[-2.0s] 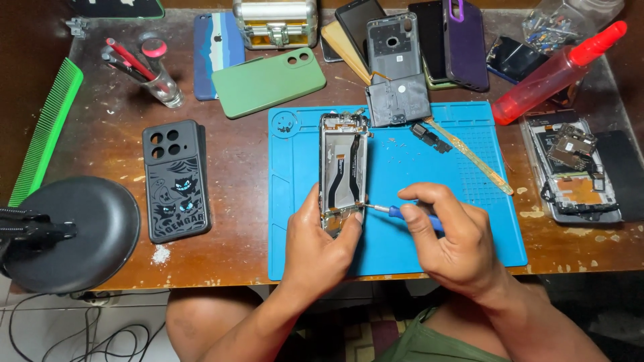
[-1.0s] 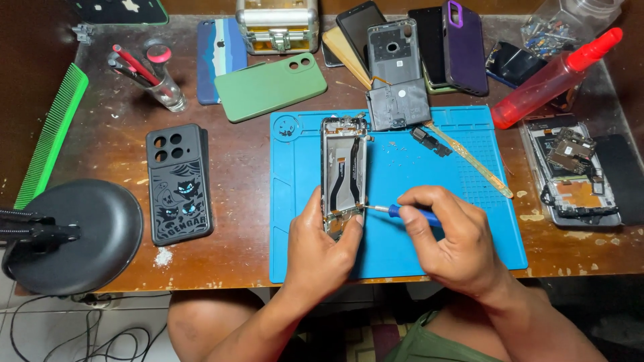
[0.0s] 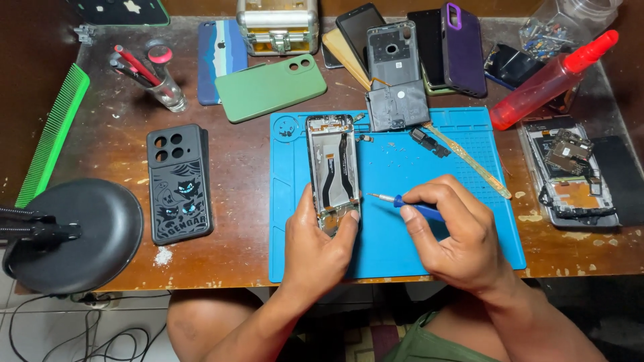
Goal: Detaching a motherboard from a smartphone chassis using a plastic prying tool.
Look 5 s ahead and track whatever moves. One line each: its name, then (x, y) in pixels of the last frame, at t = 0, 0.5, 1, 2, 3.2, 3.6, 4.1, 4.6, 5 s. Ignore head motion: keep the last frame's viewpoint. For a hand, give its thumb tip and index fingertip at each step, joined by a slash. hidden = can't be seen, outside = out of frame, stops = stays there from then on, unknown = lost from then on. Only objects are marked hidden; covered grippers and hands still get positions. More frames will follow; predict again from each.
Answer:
opened smartphone chassis: (334, 172) (329, 172) (332, 174) (347, 174) stops
blue-handled screwdriver: (409, 205) (402, 200) (398, 208) (388, 230) (389, 227) (374, 222) (370, 219) (381, 225) (367, 221)
left hand: (352, 209)/(344, 183) (349, 212)/(341, 184) (352, 215)/(344, 187) (350, 220)/(348, 206) (352, 218)/(345, 208) (353, 217)/(347, 203) (351, 215)/(349, 206) (351, 218)/(346, 205) (351, 215)/(344, 212)
right hand: (407, 207)/(406, 202) (396, 198)/(402, 193) (406, 206)/(387, 165) (376, 226)/(372, 224) (380, 240)/(360, 218) (376, 230)/(373, 225) (377, 223)/(378, 224) (380, 235)/(365, 219) (363, 226)/(357, 210)

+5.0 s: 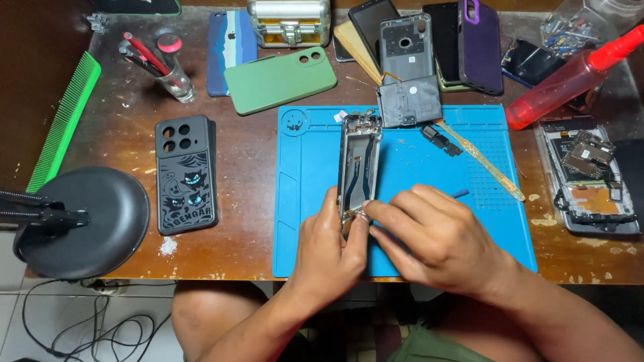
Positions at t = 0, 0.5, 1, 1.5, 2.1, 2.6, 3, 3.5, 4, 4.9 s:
blue-handled screwdriver: (376, 223) (385, 220) (399, 220) (402, 224) (396, 219) (400, 225) (395, 221) (405, 224) (405, 223) (418, 207)
right hand: (372, 227)/(367, 211) (376, 223)/(384, 217) (389, 229)/(390, 195) (383, 235)/(404, 203) (401, 229)/(397, 209) (404, 235)/(410, 207) (410, 219)/(398, 216) (396, 232)/(407, 205) (404, 226)/(405, 206) (414, 209)/(418, 203)

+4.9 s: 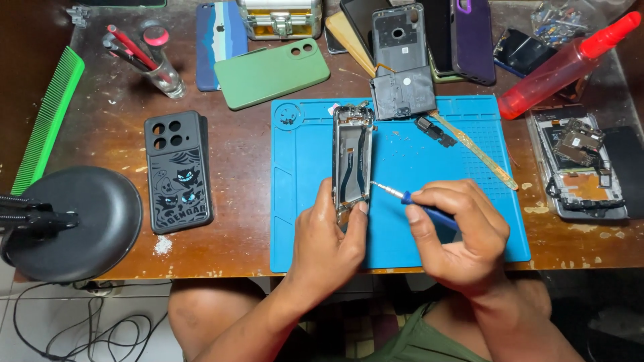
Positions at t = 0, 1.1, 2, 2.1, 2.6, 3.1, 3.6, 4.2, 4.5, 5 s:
opened smartphone chassis: (352, 164) (343, 166) (363, 167) (362, 167) (364, 169) (373, 174) (371, 169) (372, 169) (363, 168) (360, 165)
blue-handled screwdriver: (415, 202) (422, 185) (365, 227) (364, 227) (362, 229) (389, 240) (358, 221) (388, 233) (404, 233) (398, 230)
left hand: (362, 204)/(350, 203) (356, 201)/(353, 182) (357, 208)/(363, 202) (357, 207)/(363, 197) (353, 212)/(350, 161) (357, 224)/(369, 159) (355, 221)/(365, 156) (355, 223)/(367, 160) (353, 217)/(359, 155) (353, 214)/(356, 154)
right hand: (411, 204)/(415, 198) (424, 196)/(420, 148) (370, 237)/(362, 214) (369, 237)/(361, 213) (368, 239)/(359, 216) (375, 244)/(366, 229) (377, 242)/(364, 220) (373, 245)/(374, 217) (385, 231)/(393, 225) (379, 242)/(406, 213)

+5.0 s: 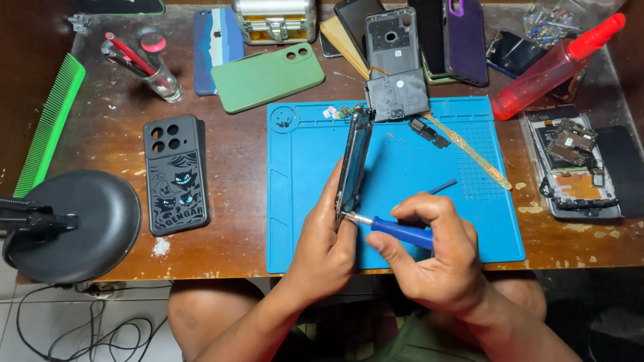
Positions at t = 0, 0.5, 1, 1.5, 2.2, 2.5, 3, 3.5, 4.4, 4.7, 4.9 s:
opened smartphone chassis: (354, 166) (350, 164) (352, 165) (349, 165) (348, 165) (350, 166) (352, 166) (351, 166) (353, 166) (335, 157) (316, 159)
blue-handled screwdriver: (392, 229) (386, 227) (388, 226) (384, 223) (386, 225) (384, 223) (385, 225) (384, 223) (377, 223) (407, 202) (411, 227)
left hand: (348, 214)/(351, 155) (347, 210)/(345, 153) (349, 209)/(350, 156) (349, 207)/(347, 155) (346, 207)/(346, 154) (347, 209)/(349, 154) (347, 212)/(349, 156) (347, 209)/(349, 155) (349, 210)/(351, 156) (344, 197)/(343, 164) (330, 196)/(325, 159)
right hand: (373, 241)/(400, 212) (390, 235)/(386, 213) (395, 230)/(394, 208) (403, 224)/(389, 207) (389, 247)/(387, 209) (404, 229)/(386, 209) (399, 235)/(385, 207) (393, 234)/(388, 213) (383, 237)/(385, 221) (399, 204)/(401, 196) (400, 235)/(401, 227)

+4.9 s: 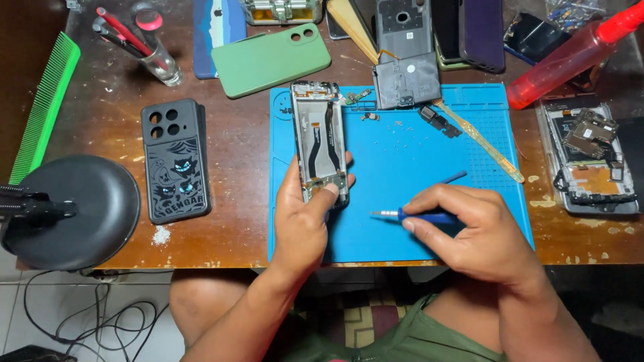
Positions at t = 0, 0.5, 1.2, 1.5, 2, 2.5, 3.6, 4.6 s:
opened smartphone chassis: (320, 144) (308, 144) (323, 152) (323, 153) (325, 155) (326, 155) (342, 164) (333, 156)
blue-handled screwdriver: (418, 216) (420, 200) (436, 148) (429, 160) hidden hidden hidden (477, 159)
thin dark blue plastic prying tool: (454, 178) (454, 178) (454, 178) (454, 178) (454, 178) (439, 195) (443, 207) (410, 236)
left hand: (334, 183)/(329, 144) (328, 183)/(316, 143) (338, 190)/(329, 148) (339, 191)/(330, 150) (340, 198)/(334, 157) (341, 192)/(334, 150) (361, 200)/(347, 174) (368, 197)/(350, 180)
right hand: (407, 224)/(408, 216) (410, 203)/(413, 193) (437, 150)/(440, 119) (446, 138)/(437, 138) (431, 138)/(423, 134) (439, 185)/(440, 179) (461, 186)/(439, 176) (381, 222)/(383, 209)

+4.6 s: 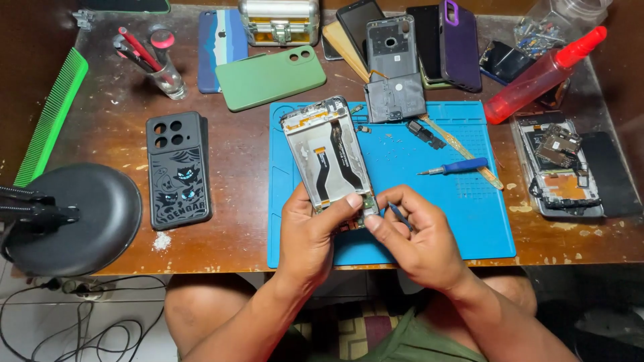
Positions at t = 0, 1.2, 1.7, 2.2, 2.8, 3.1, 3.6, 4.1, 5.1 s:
opened smartphone chassis: (328, 161) (323, 187) (327, 198) (327, 197) (326, 196) (326, 195) (323, 193) (324, 192) (319, 189)
thin dark blue plastic prying tool: (399, 214) (393, 200) (411, 205) (408, 207) (407, 198) (407, 194) (398, 200) (396, 200) (391, 195)
left hand: (360, 198)/(343, 183) (376, 205)/(361, 195) (377, 207)/(364, 196) (376, 207)/(366, 198) (375, 203)/(365, 197) (377, 203)/(367, 198) (376, 203)/(367, 200) (378, 203)/(368, 203) (372, 198)/(366, 204)
right hand: (372, 223)/(374, 211) (394, 203)/(396, 199) (393, 197)/(401, 198) (399, 196)/(405, 193) (401, 198)/(403, 191) (403, 195)/(406, 188) (396, 200)/(400, 201) (403, 191)/(397, 198) (398, 192)/(394, 189)

